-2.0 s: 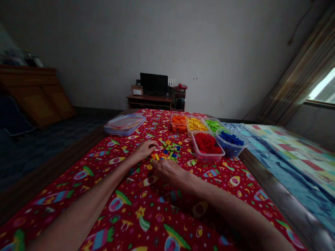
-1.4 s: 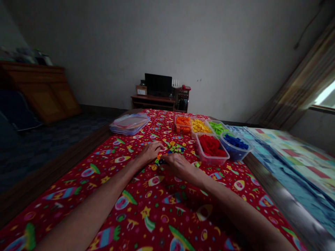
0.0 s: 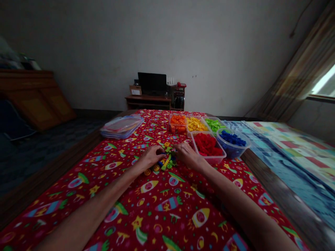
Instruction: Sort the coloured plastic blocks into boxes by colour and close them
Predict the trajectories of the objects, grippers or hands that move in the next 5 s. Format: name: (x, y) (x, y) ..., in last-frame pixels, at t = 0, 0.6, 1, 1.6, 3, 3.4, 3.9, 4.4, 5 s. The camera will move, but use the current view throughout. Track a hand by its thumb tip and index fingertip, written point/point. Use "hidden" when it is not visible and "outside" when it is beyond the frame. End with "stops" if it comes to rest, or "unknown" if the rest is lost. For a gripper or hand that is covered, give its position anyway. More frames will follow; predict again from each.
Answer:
bunch of green blocks: hidden hidden hidden hidden (166, 144) (166, 144) (168, 147) (166, 143) (201, 124)
left hand: (165, 154)/(164, 155) (161, 153)/(164, 152) (164, 152)/(168, 150) (163, 152)/(166, 147) (154, 148)/(157, 147) (155, 148)/(158, 144) (162, 150)/(165, 145) (165, 144)/(163, 141) (150, 142)/(153, 141)

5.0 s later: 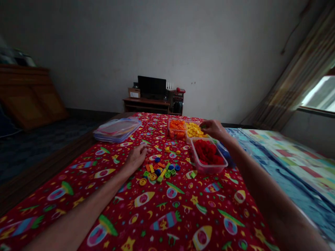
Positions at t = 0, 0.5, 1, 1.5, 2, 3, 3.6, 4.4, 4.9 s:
small yellow blocks: (172, 151) (172, 151) (172, 151) (167, 157) (176, 155) (189, 145) (196, 120) hidden hidden
left hand: (147, 148)/(151, 146) (149, 152)/(153, 151) (149, 153)/(153, 152) (149, 154)/(155, 153) (149, 154)/(154, 153) (149, 155)/(154, 154) (149, 155)/(155, 155) (150, 157)/(154, 156) (147, 171)/(150, 167)
right hand: (203, 130)/(199, 128) (217, 122)/(215, 123) (195, 130)/(193, 133) (170, 155)/(169, 156) (178, 154)/(176, 156) (192, 148)/(185, 147) (196, 119)/(194, 118) (160, 167)/(157, 167) (158, 165)/(159, 167)

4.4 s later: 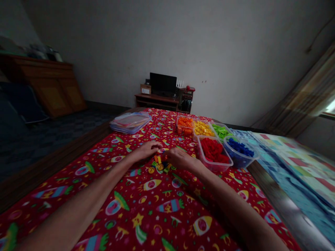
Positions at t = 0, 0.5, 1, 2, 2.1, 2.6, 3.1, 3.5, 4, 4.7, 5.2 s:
bunch of orange blocks: (164, 157) (164, 156) (170, 151) (180, 128) (184, 119) hidden hidden hidden hidden hidden hidden
left hand: (158, 149)/(162, 149) (155, 161)/(157, 159) (158, 153)/(157, 154) (158, 146)/(160, 139) (154, 146)/(157, 142) (154, 146)/(159, 145) (162, 153)/(166, 152) (162, 152)/(164, 148) (166, 149)/(166, 145) (164, 153)/(168, 152) (159, 180)/(166, 163)
right hand: (167, 159)/(164, 159) (165, 157)/(166, 159) (170, 150)/(170, 154) (183, 130)/(177, 130) (187, 122)/(182, 123) (186, 113)/(184, 111) (168, 150)/(168, 153) (170, 155)/(167, 149) (167, 153)/(166, 150) (214, 140)/(212, 135) (207, 135)/(205, 132)

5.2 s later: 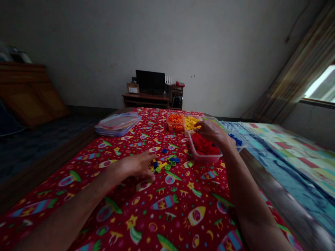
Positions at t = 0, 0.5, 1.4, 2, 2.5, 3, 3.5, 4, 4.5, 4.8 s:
round blue block: (177, 160) (177, 160) (177, 160) (177, 160) (177, 160) (177, 160) (177, 160) (176, 152) (174, 145) (172, 146)
bunch of blue blocks: (171, 158) (171, 158) (163, 154) (164, 150) (173, 136) hidden hidden hidden hidden hidden
left hand: (152, 179)/(158, 161) (157, 157)/(160, 152) (156, 147)/(158, 149) (156, 148)/(159, 150) (156, 149)/(159, 150) (157, 150)/(160, 150) (158, 160)/(157, 159) (158, 156)/(157, 157) stops
right hand: (196, 130)/(194, 127) (179, 151)/(176, 152) (167, 154)/(162, 154) (167, 151)/(162, 151) (175, 136)/(171, 136) (229, 129)/(225, 125) (182, 149)/(179, 151) (179, 151)/(177, 154) (178, 147)/(172, 147) (173, 149)/(172, 148)

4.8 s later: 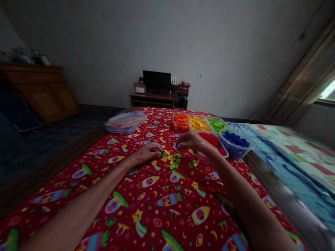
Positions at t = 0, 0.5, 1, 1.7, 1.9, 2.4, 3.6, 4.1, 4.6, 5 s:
left hand: (163, 154)/(162, 153) (163, 154)/(162, 154) (163, 155)/(162, 154) (163, 152)/(162, 152) (167, 147)/(166, 147) (168, 147)/(167, 148) (160, 144)/(161, 145) (193, 169)/(193, 160) (187, 160)/(187, 160) (178, 153)/(179, 152)
right hand: (178, 147)/(177, 147) (180, 147)/(178, 147) (179, 145)/(180, 146) (229, 123)/(226, 122) (182, 138)/(180, 139) (201, 125)/(197, 128) (197, 134)/(192, 135) (202, 129)/(197, 128) (198, 141)/(192, 135) (197, 141)/(191, 137)

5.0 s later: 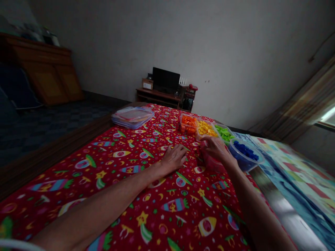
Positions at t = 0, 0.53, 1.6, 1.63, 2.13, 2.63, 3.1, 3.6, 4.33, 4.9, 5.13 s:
bunch of green blocks: hidden hidden (181, 148) (181, 148) (181, 147) (182, 144) (182, 144) (184, 147) (177, 147) (213, 125) (222, 125)
left hand: (185, 156)/(185, 155) (180, 152)/(181, 151) (174, 153)/(176, 151) (174, 153)/(176, 151) (172, 152)/(172, 153) (169, 149)/(169, 150) (166, 160)/(170, 160) (170, 160)/(173, 159) (180, 149)/(172, 134) (173, 138)/(169, 127) (166, 138)/(165, 129)
right hand: (206, 147)/(200, 142) (198, 146)/(194, 144) (182, 157)/(179, 154) (181, 158)/(179, 154) (184, 152)/(183, 145) (183, 148)/(180, 148) (184, 148)/(180, 145) (185, 153)/(181, 151) (180, 151)/(176, 152) (212, 128)/(210, 130) (223, 125)/(221, 125)

